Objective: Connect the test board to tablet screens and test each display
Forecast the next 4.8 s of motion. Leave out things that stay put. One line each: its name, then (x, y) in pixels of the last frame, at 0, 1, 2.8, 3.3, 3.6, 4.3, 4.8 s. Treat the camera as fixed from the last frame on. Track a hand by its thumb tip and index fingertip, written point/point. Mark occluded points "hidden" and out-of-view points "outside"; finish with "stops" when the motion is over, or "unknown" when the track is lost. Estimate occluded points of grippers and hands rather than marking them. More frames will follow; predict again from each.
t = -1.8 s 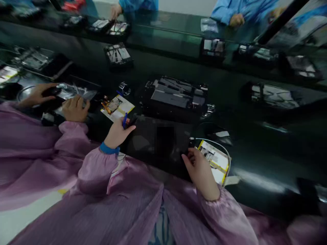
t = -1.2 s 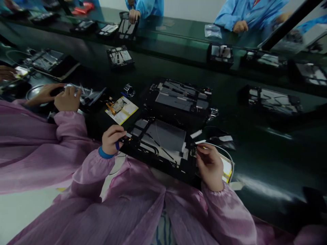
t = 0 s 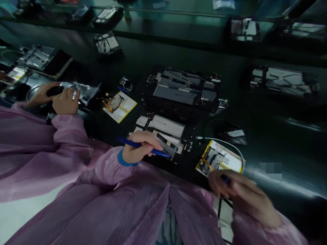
tablet screen with black frame and silver back: (161, 136) (161, 136) (197, 173) (183, 71) (180, 49) (142, 47) (142, 47)
tablet screen with black frame and silver back: (184, 87) (184, 87) (184, 87) (184, 87) (184, 87) (184, 87) (172, 111)
blue pry tool: (145, 148) (161, 150) (139, 125) (154, 130) (154, 128) (139, 79) (109, 103)
dark marker pen: (226, 180) (225, 110) hidden hidden hidden hidden hidden
left hand: (161, 147)/(167, 154) (172, 156)/(171, 156) (141, 132)/(146, 136) (156, 135)/(158, 139) (156, 132)/(157, 137) (140, 86)/(137, 94) (127, 111)/(119, 117)
right hand: (226, 175)/(215, 188) (221, 114)/(221, 114) (248, 179)/(244, 162) unknown

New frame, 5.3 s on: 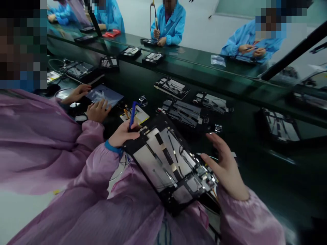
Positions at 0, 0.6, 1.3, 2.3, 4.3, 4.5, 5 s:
tablet screen with black frame and silver back: (169, 163) (182, 147) (167, 156) (165, 153) (169, 155) (173, 159) (173, 159)
blue pry tool: (132, 117) (152, 123) (177, 132) (144, 133) (139, 162) (195, 172) (227, 163)
white and yellow test board with cables: (216, 176) (216, 176) (216, 176) (216, 176) (216, 176) (216, 176) (221, 181)
left hand: (143, 136)/(131, 128) (158, 143)/(149, 136) (168, 132)/(168, 132) (148, 141)/(142, 140) (141, 147)/(144, 148) (187, 157)/(193, 157) (216, 168)/(210, 166)
right hand: (199, 156)/(207, 135) (197, 162)/(192, 152) (204, 160)/(200, 152) (179, 159)/(175, 150) unknown

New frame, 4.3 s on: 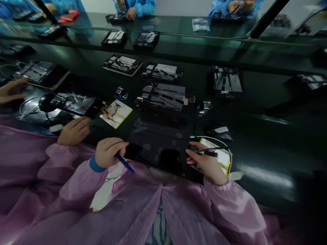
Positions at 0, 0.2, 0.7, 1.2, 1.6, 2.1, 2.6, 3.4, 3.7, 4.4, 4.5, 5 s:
blue pry tool: (124, 163) (184, 159) (218, 140) (211, 149) (213, 150) (212, 151) (211, 150) (212, 152) (213, 153) (229, 154) (228, 151) (213, 144)
left hand: (124, 147)/(128, 146) (173, 146)/(180, 144) (207, 148)/(201, 148) (196, 145)/(193, 144) (197, 145)/(195, 145) (196, 146)/(194, 145) (196, 146)/(193, 145) (199, 147)/(196, 145) (198, 148)/(197, 146) (214, 155)/(209, 154) (212, 154)/(210, 155) (209, 159)/(204, 158)

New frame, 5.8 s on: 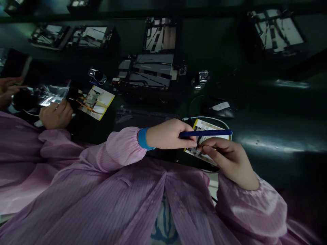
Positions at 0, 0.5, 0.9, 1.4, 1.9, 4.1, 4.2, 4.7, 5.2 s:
tablet screen with black frame and silver back: (147, 128) (147, 128) (147, 128) (147, 128) (147, 128) (119, 128) (119, 127) (131, 131) (135, 139)
tablet screen with black frame and silver back: (275, 33) (275, 33) (275, 33) (275, 33) (275, 33) hidden hidden hidden (151, 69)
blue pry tool: (205, 133) (205, 135) (207, 138) (210, 142) (203, 145) (99, 102) (99, 102) (98, 102) (96, 102)
left hand: (195, 145)/(193, 147) (194, 145)/(191, 146) (193, 143)/(190, 145) (195, 143)/(190, 146) (184, 141)/(190, 139) (111, 107)/(111, 109) stops

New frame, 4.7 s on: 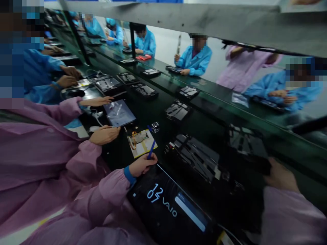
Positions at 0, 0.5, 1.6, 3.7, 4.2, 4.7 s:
tablet screen with black frame and silver back: (171, 208) (169, 219) (164, 219) (171, 213) stops
clear protective film with red tab: hidden hidden (171, 225) hidden hidden (181, 212)

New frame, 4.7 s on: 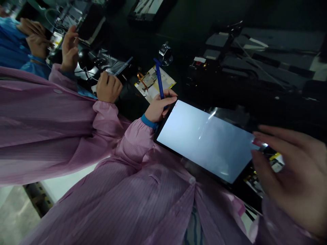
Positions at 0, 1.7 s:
blue pry tool: (159, 81) (167, 82)
clear protective film with red tab: (225, 140) (204, 142)
right hand: (242, 146)/(246, 127) (225, 128)/(220, 123)

